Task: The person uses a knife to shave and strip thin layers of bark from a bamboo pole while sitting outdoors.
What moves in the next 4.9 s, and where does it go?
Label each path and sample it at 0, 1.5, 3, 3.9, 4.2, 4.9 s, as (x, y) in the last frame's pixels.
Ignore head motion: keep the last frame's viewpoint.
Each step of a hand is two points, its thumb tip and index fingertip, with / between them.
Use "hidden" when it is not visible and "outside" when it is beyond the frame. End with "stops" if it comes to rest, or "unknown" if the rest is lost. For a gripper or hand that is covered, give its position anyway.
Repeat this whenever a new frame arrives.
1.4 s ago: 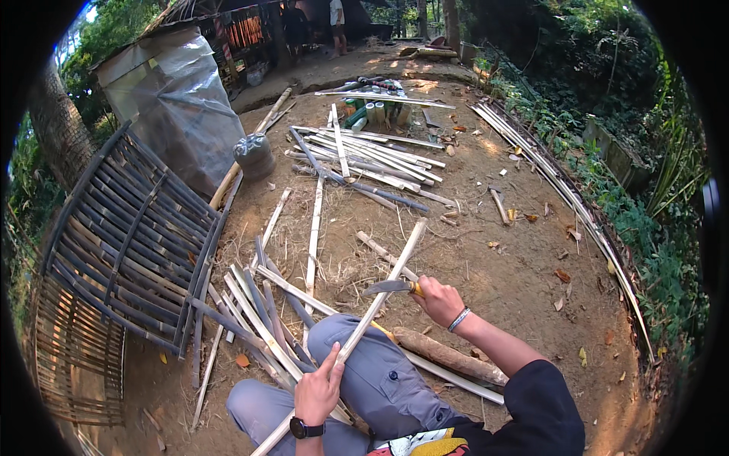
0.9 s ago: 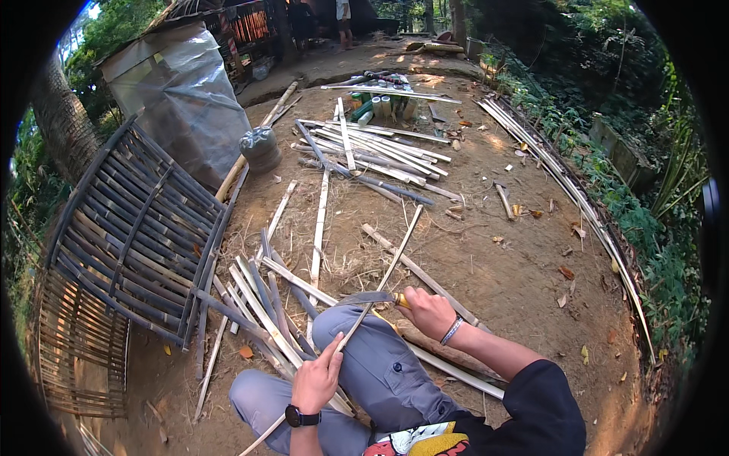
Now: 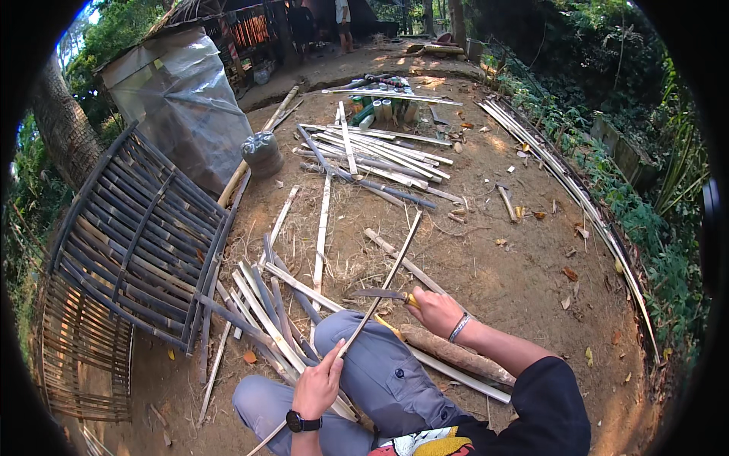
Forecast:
yellow-handled knife: (400, 296) (403, 286) (424, 262) (397, 351) (395, 337) (393, 284)
thin bamboo strip with dark bark: (345, 345) (349, 345) (325, 386) (331, 399) (342, 401) (271, 400)
left hand: (341, 359)/(341, 341) (343, 360)/(344, 341) (370, 416)/(355, 407) (304, 415)/(338, 413) (321, 420)/(350, 414) (222, 439)/(261, 442)
right hand: (409, 303)/(421, 295) (412, 292)/(426, 284) (389, 278)/(407, 275) (402, 359)/(405, 350) (401, 352)/(406, 344) (398, 301)/(395, 296)

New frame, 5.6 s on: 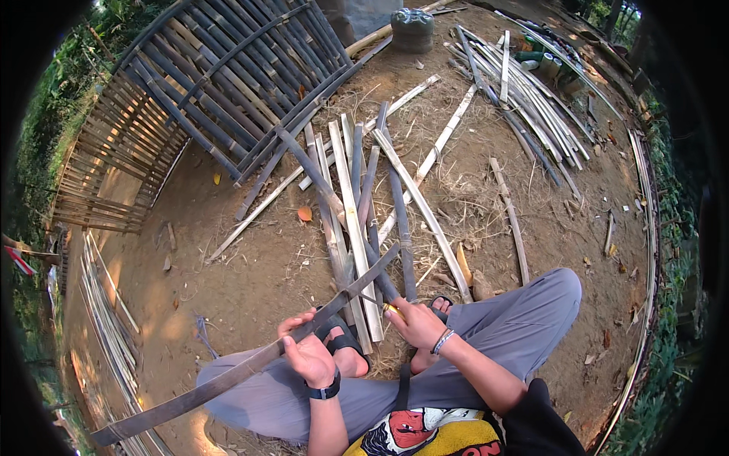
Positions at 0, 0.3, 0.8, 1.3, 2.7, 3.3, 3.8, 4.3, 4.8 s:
yellow-handled knife: (383, 304) (387, 290) (362, 306) (394, 282) (407, 269) (383, 277) (414, 259) (407, 211) (433, 135)
thin bamboo strip with dark bark: (296, 335) (279, 342) (290, 332) (293, 331) (297, 326) (258, 347) (258, 349) (217, 312) (164, 189)
left hand: (276, 337)/(295, 325) (221, 369)/(250, 345) (225, 361)/(270, 363) (227, 361)/(274, 365) (225, 346)/(269, 356) (234, 345)/(273, 354) (245, 339)/(288, 348) (169, 314)/(211, 335) (102, 199)/(133, 197)
right hand: (390, 312)/(398, 309) (395, 297)/(399, 292) (373, 319)/(374, 297) (393, 287)/(404, 288) (407, 275)/(416, 275) (389, 281)/(399, 281) (414, 271)/(422, 270) (403, 224)/(415, 222) (405, 168)/(418, 156)

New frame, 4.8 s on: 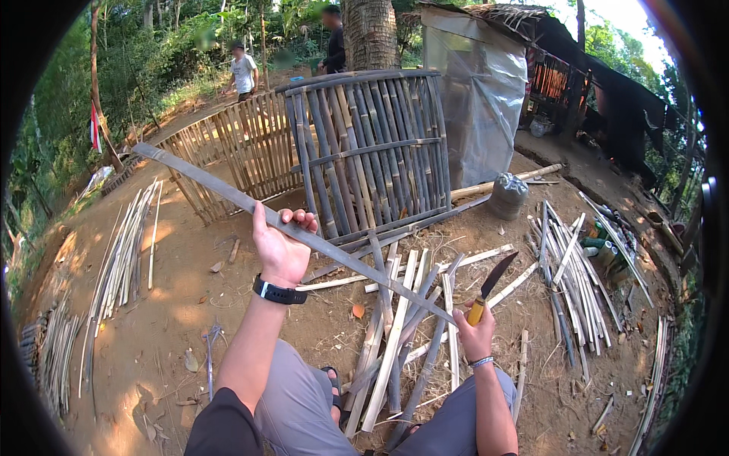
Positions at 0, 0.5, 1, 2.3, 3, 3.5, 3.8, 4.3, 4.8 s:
yellow-handled knife: (483, 296) (442, 297) (442, 306) (423, 337) (425, 323) (423, 320) (428, 316) (423, 319) (428, 325)
thin bamboo strip with dark bark: (302, 235) (312, 249) (312, 252) (411, 354) (412, 339) (422, 303) (420, 309) (408, 336) (400, 345)
left hand: (256, 202)/(282, 223) (272, 217)/(297, 232) (313, 236)/(324, 237) (335, 300)/(329, 284) (337, 306)/(329, 292) (380, 390)/(383, 366) (380, 388)/(382, 369) (381, 389)/(392, 377) (384, 388)/(387, 383)
right hand: (455, 312)/(467, 307) (422, 322)/(438, 307) (431, 324)/(443, 313) (410, 349)/(413, 350) (414, 332)/(414, 333) (402, 333)/(417, 336) (401, 333)/(418, 327) (399, 341)/(422, 335) (412, 340)/(426, 340)

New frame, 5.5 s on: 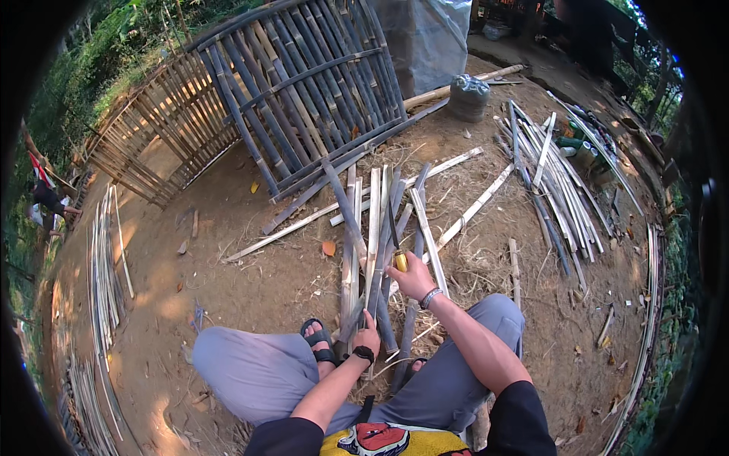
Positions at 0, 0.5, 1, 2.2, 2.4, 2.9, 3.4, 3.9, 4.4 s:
yellow-handled knife: (399, 251) (396, 249) (361, 270) (346, 278) (359, 281) (354, 268) (280, 284) (332, 304) (375, 331)
thin bamboo strip with dark bark: (379, 268) (376, 283) (378, 258) stops
wide pale bamboo slat: (517, 296) (517, 296) (517, 296) (520, 334) (532, 334) (563, 254) (445, 210) (419, 275) (402, 275)
left hand: (372, 338)/(360, 310) (370, 327)/(361, 311) (357, 266)/(372, 264) (338, 269)/(350, 271) (354, 271)/(363, 273) (345, 262)/(360, 263) (271, 285)/(293, 281) (351, 319)/(351, 317) (379, 343)/(394, 340)
right hand: (387, 268)/(400, 267) (388, 266)/(398, 260) (365, 286)/(371, 265) (513, 391)/(511, 395) (526, 388)/(522, 393) (566, 281)/(548, 279) (463, 207)/(441, 209) (413, 263)/(411, 270) (390, 285)/(390, 291)

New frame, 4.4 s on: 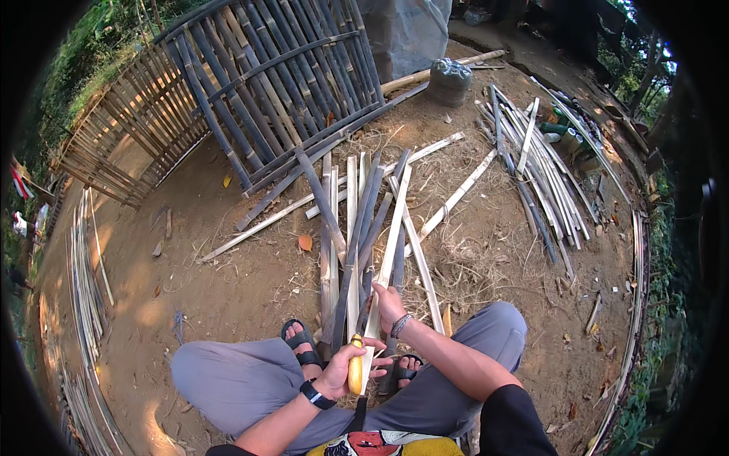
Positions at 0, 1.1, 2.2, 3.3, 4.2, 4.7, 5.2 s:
yellow-handled knife: (359, 336) (353, 326) (404, 262) (390, 263) (340, 286) (344, 286) (337, 291)
wide pale bamboo slat: (385, 274) (388, 250) (334, 261) (264, 290) (276, 287) (283, 286) (285, 287)
left hand: (364, 349)/(380, 344) (364, 354)/(362, 343) (209, 316)/(240, 318) (147, 328)/(169, 334) (185, 322)/(206, 333) stops
right hand: (372, 282)/(372, 288) (358, 336)/(373, 328) (406, 244)/(397, 255) (391, 278)/(395, 275) (343, 305)/(348, 289) (348, 301)/(354, 291) (347, 299)/(356, 293)

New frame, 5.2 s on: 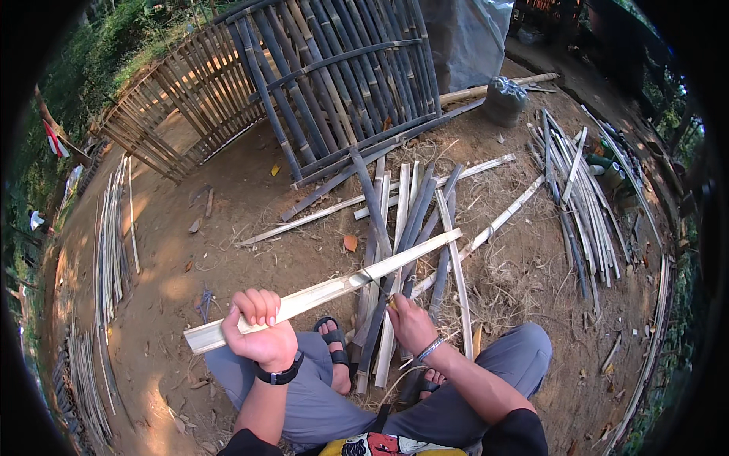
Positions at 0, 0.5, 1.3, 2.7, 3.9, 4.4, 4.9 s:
yellow-handled knife: (384, 295) (399, 280) (412, 270) (410, 270) (430, 263) (436, 261) (444, 256)
left hand: (234, 304)/(249, 321) (229, 304)/(245, 323) (223, 301)/(237, 321) (220, 299)/(233, 319) (217, 298)/(231, 317) stops
right hand: (393, 304)/(401, 300) (403, 289)/(411, 289) (412, 279)/(420, 280) (414, 278)/(421, 279) (429, 270)/(435, 273) (436, 269)/(440, 271) (442, 263)/(447, 266)

